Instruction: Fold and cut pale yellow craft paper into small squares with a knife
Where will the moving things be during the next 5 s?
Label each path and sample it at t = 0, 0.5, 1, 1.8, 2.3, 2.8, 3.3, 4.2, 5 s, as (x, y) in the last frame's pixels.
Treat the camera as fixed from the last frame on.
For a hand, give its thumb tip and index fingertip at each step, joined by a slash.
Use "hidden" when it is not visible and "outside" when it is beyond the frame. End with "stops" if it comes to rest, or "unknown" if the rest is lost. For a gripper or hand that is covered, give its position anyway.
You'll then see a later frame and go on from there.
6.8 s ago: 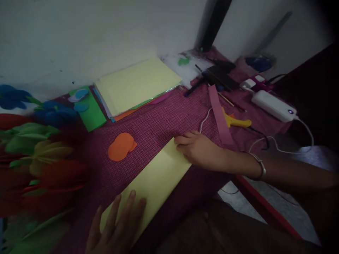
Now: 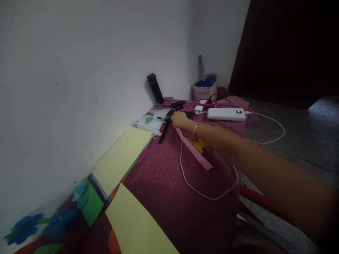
pale yellow folded paper: hidden (150, 238) (145, 215) (144, 207) (143, 251) outside outside outside outside
black and blue utility knife: (171, 119) (162, 108) (204, 230) (214, 230) (219, 232) (213, 237) (212, 228) (218, 214) (215, 212)
right hand: (172, 121)/(174, 120) (166, 116)/(170, 108) (222, 243)/(204, 227) (231, 242)/(214, 228) (237, 241)/(215, 226) (227, 238)/(207, 223) (225, 227)/(206, 214) (228, 212)/(210, 203) (226, 211)/(210, 204)

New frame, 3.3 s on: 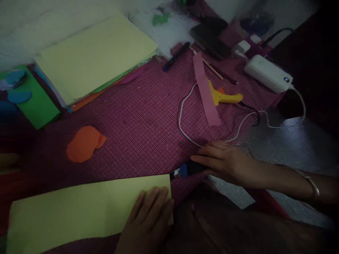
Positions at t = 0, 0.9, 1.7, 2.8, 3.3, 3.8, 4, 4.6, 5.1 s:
pale yellow folded paper: (93, 212) (121, 201) (121, 199) (122, 197) (123, 196) (124, 195) (127, 195) stops
black and blue utility knife: (190, 169) (203, 162) (200, 160) (191, 156) (182, 161) (182, 158) (173, 162) (169, 154) (162, 159)
left hand: (167, 220)/(172, 202) (179, 220)/(187, 204) (190, 222)/(186, 198) (171, 219)/(176, 201) (145, 220)/(154, 205) (146, 219)/(152, 204) (155, 226)/(153, 205) (151, 232)/(145, 203) (129, 200)/(120, 173)
right hand: (203, 171)/(190, 158) (215, 163)/(200, 152) (212, 162)/(198, 152) (202, 158)/(188, 148) (193, 162)/(180, 153) (194, 159)/(180, 150) (185, 161)/(171, 152) (180, 154)/(167, 146) (173, 158)/(159, 150)

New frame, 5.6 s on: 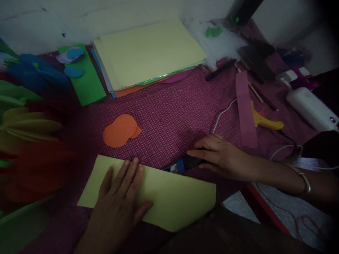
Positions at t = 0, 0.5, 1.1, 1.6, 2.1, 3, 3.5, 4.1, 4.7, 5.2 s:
pale yellow folded paper: (151, 193) (150, 193) (157, 196) (156, 196) (157, 195) (157, 194) (159, 194) (161, 198) stops
black and blue utility knife: (188, 163) (180, 158) (174, 164) (170, 161) (164, 161) (158, 152) (160, 156) (141, 157) (137, 153) (126, 154)
left hand: (150, 200)/(144, 167) (151, 200)/(146, 168) (116, 203)/(110, 176) (116, 203)/(111, 177) (116, 204)/(111, 177) (115, 200)/(110, 177) (114, 199)/(110, 178) (115, 200)/(107, 178) stops
right hand: (199, 166)/(187, 153) (192, 161)/(181, 149) (186, 164)/(175, 154) (181, 163)/(170, 152) (176, 161)/(164, 151) (169, 154)/(160, 144) (172, 157)/(161, 147) (155, 158)/(145, 147) (149, 154)/(140, 144) (138, 157)/(129, 145)

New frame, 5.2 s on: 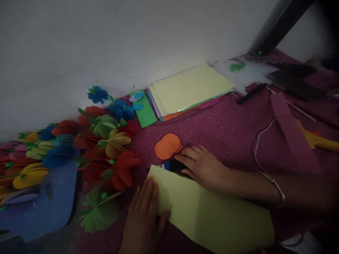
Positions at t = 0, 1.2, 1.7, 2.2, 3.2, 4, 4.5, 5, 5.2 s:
pale yellow folded paper: (208, 214) (204, 208) (225, 186) outside (238, 177) (233, 172) (230, 173) stops
black and blue utility knife: (174, 165) (231, 132) stops
left hand: (163, 207)/(158, 185) (190, 218)/(212, 192) (192, 195)/(201, 188) (222, 199)/(246, 195) (180, 202)/(193, 181) (207, 154)/(199, 161) (205, 152)/(199, 159) stops
right hand: (182, 169)/(175, 158) (236, 185)/(222, 172) (256, 162)/(238, 154) outside/(321, 220) (256, 188)/(243, 179) (261, 187)/(249, 187) (255, 185)/(240, 182) (255, 183)/(238, 178) (255, 183)/(238, 177)

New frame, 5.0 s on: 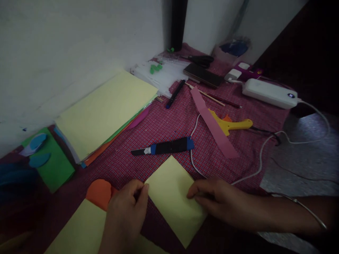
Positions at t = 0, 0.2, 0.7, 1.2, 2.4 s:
left hand: (148, 184)/(144, 197) (147, 184)/(144, 196) (147, 184)/(144, 194) (144, 183)/(140, 188) (186, 197)/(171, 171)
right hand: (199, 200)/(186, 201) (199, 200)/(185, 200) (201, 200)/(185, 199) (200, 198)/(185, 197) outside/(197, 229)

